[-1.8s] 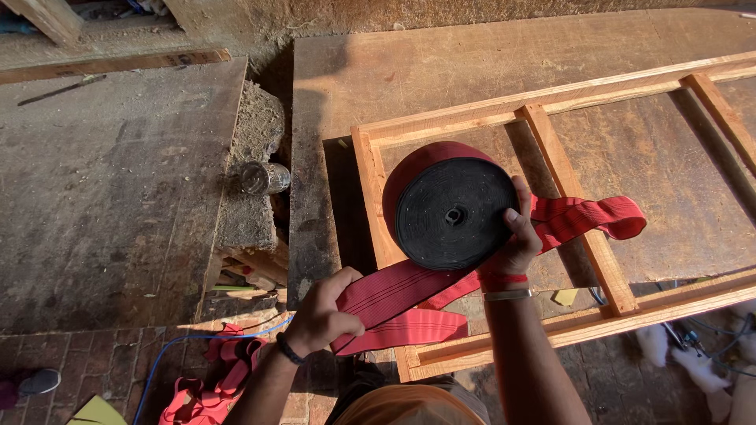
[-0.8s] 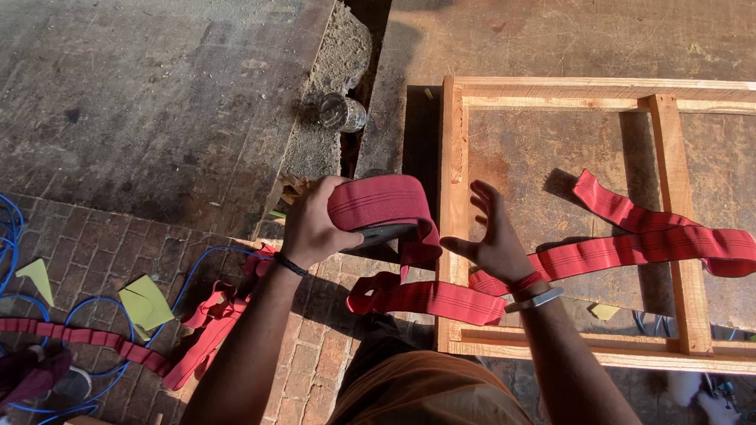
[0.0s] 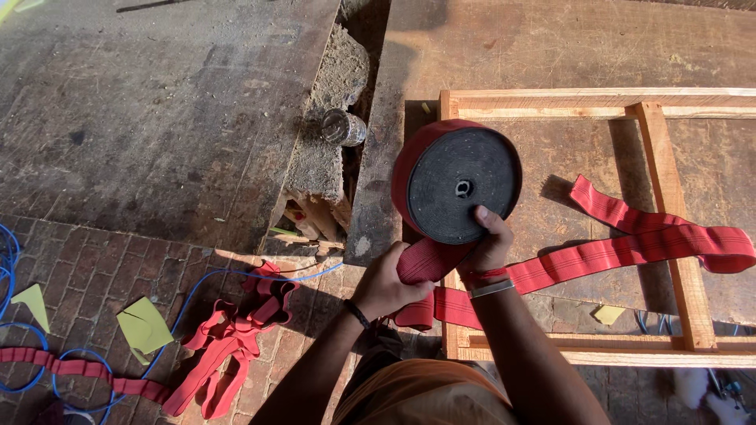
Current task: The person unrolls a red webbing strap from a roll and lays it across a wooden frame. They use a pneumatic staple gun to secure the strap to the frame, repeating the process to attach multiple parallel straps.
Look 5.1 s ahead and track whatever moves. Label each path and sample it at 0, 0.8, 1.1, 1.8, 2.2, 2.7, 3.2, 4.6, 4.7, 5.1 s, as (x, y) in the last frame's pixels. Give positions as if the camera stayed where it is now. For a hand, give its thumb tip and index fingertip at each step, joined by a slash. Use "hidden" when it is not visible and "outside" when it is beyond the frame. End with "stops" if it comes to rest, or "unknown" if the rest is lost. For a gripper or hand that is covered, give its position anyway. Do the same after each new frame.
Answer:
red webbing strap roll: (457, 183) (520, 180) (524, 172) (684, 187) (623, 174) (722, 221) (569, 222) (669, 219) (662, 213) (629, 198)
left hand: (432, 288)/(423, 257) (430, 283)/(408, 223) (443, 265)/(439, 253) (390, 286)/(379, 244) (434, 252)/(444, 262) (286, 270)/(290, 258) (457, 291)/(467, 277) (311, 288)/(297, 275) (319, 272)/(300, 250) (537, 288)/(529, 286)
right hand: (481, 213)/(468, 190) (528, 215)/(521, 196) (548, 208)/(536, 181) (683, 227)/(677, 187) (640, 221)/(631, 190) (695, 260)/(691, 222) (602, 263)/(593, 226) (735, 254)/(737, 204) (703, 248)/(720, 200) (668, 237)/(667, 197)

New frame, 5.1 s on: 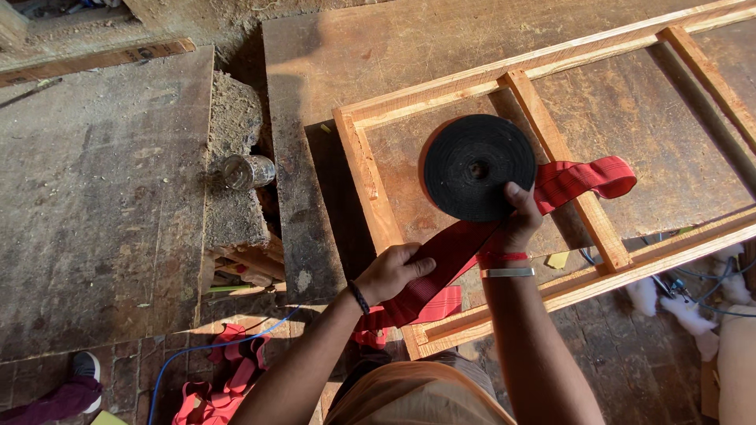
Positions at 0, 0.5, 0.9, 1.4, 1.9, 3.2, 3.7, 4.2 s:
red webbing strap roll: (477, 168) (528, 155) (462, 170) (473, 165) (393, 190) (456, 161) (439, 165) (474, 147)
left hand: (436, 269)/(434, 268) (184, 309)/(175, 308) (462, 265)/(445, 250) (311, 298)/(313, 291) (379, 214)/(378, 192) (325, 306)/(324, 284) (422, 263)/(395, 199) (272, 287)/(264, 277)
right hand: (507, 193)/(504, 158) (552, 181)/(564, 153) (489, 199)/(496, 161) (488, 183)/(519, 154) (420, 215)/(424, 171) (481, 183)/(489, 133) (461, 187)/(463, 144) (480, 182)/(522, 130)

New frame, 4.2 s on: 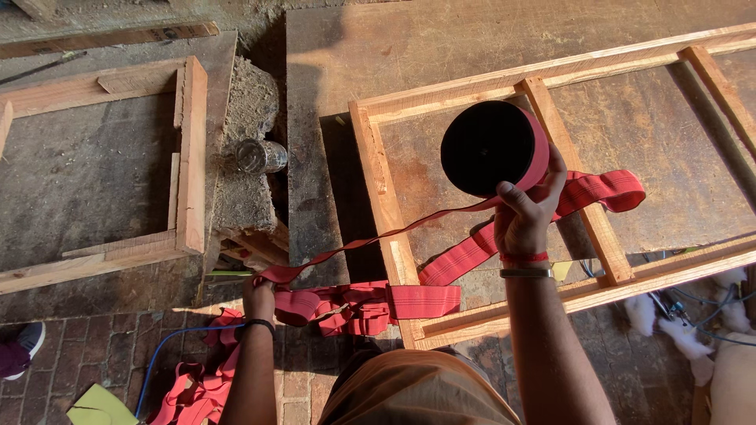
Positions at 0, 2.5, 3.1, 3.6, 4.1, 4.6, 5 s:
red webbing strap roll: (494, 149) (444, 224) (457, 193) (526, 165) (480, 178) (557, 163) (526, 162)
left hand: (279, 273)/(271, 263) (82, 420)/outside (449, 274)/(435, 225) (273, 304)/(274, 299) (464, 264)/(458, 221) (291, 272)/(275, 249) (439, 248)/(446, 241)
right hand: (501, 182)/(547, 135) (471, 229)/(462, 191) (477, 212)/(491, 178) (545, 187)/(590, 148) (510, 197)/(515, 158) (564, 190)/(594, 146) (555, 179)/(586, 138)

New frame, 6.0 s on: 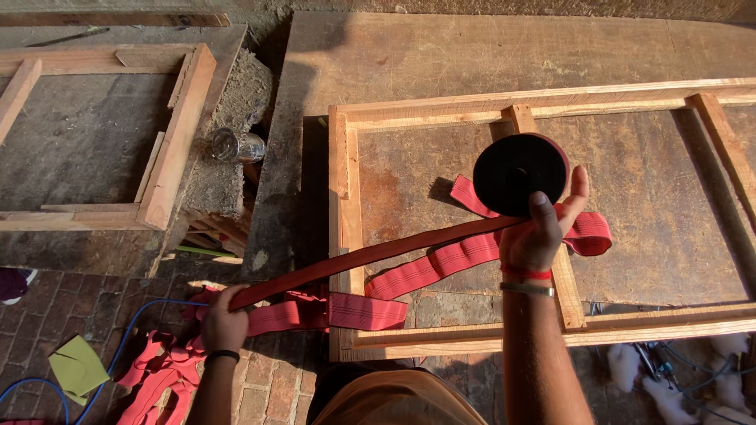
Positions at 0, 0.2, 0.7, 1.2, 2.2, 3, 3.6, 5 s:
red webbing strap roll: (521, 175) (555, 173) (483, 183) (413, 187) (467, 184) (512, 202) (480, 201) (513, 240)
left hand: (242, 303)/(240, 288) (245, 300)/(231, 281) (320, 276)/(332, 257) (398, 263)/(383, 220) (266, 267)/(274, 248) (274, 267)/(268, 248) (293, 260)/(290, 245) (348, 248)/(345, 198)
right hand: (534, 199)/(576, 167) (555, 191)/(563, 157) (496, 207)/(543, 159) (432, 205)/(470, 151) (451, 205)/(525, 164) (491, 213)/(553, 177) (459, 217)/(520, 175) (500, 252)/(575, 213)

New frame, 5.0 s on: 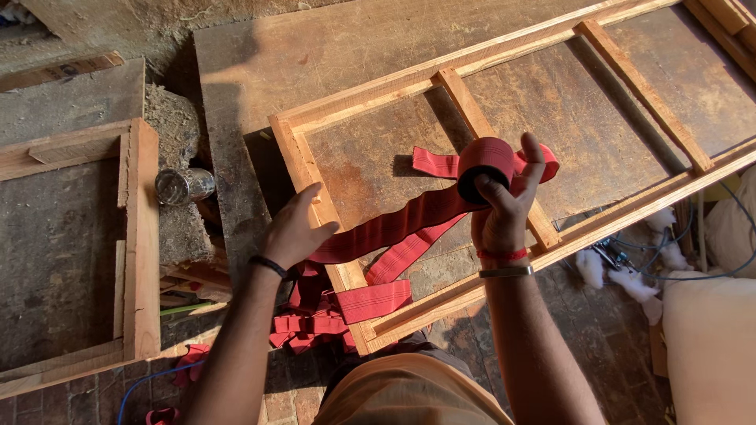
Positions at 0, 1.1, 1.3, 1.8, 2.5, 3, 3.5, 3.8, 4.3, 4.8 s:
red webbing strap roll: (486, 170) (490, 169) (463, 177) (455, 214) (425, 210) (474, 185) (463, 202) (452, 210) (410, 229) (385, 223)
small gray roll core: hidden hidden hidden hidden hidden (308, 202) (257, 298) hidden hidden hidden
left hand: (341, 234)/(320, 191) (390, 191)/(387, 171) (435, 210)/(427, 155) (439, 218)/(434, 171) (408, 220)/(401, 183) (325, 217)/(308, 184) (274, 295)/(262, 297) (315, 267)/(288, 247) (296, 260)/(302, 242) (372, 286)/(370, 265)
right hand: (481, 181)/(525, 133) (519, 170)/(544, 141) (487, 169)/(499, 145) (486, 172)/(486, 164) (432, 189)/(431, 167) (499, 151)/(499, 151) (486, 165)/(469, 158) (475, 174)/(458, 166) (470, 192)/(455, 181) (422, 191)/(409, 190)

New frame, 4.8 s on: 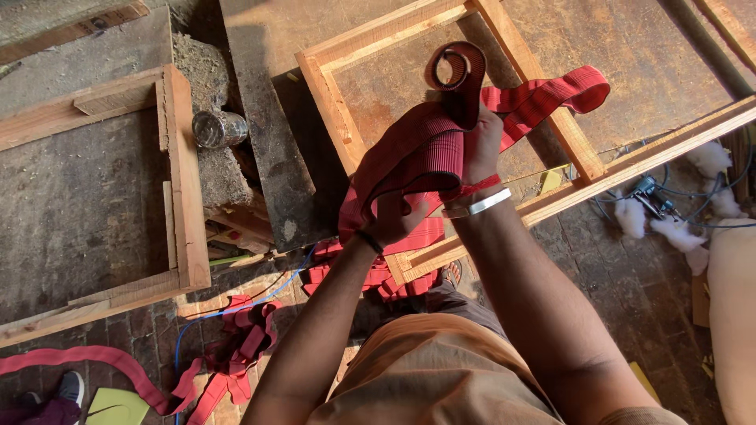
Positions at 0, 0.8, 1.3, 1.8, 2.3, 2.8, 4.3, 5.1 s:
red webbing strap roll: (428, 136) (464, 132) (407, 66) outside outside outside hidden (754, 20)
blue pneumatic staple gun: (652, 197) (652, 197) (652, 197) (652, 197) (652, 197) (652, 197) (649, 195) outside
left hand: (414, 206)/(411, 184) (459, 125)/(467, 125) (434, 27)/(431, 23) (636, 5)/(624, 11) outside outside unknown
right hand: (468, 96)/(454, 95) (484, 138)/(478, 116) (583, 62)/(576, 76) outside outside outside (665, 202)/(666, 198) outside

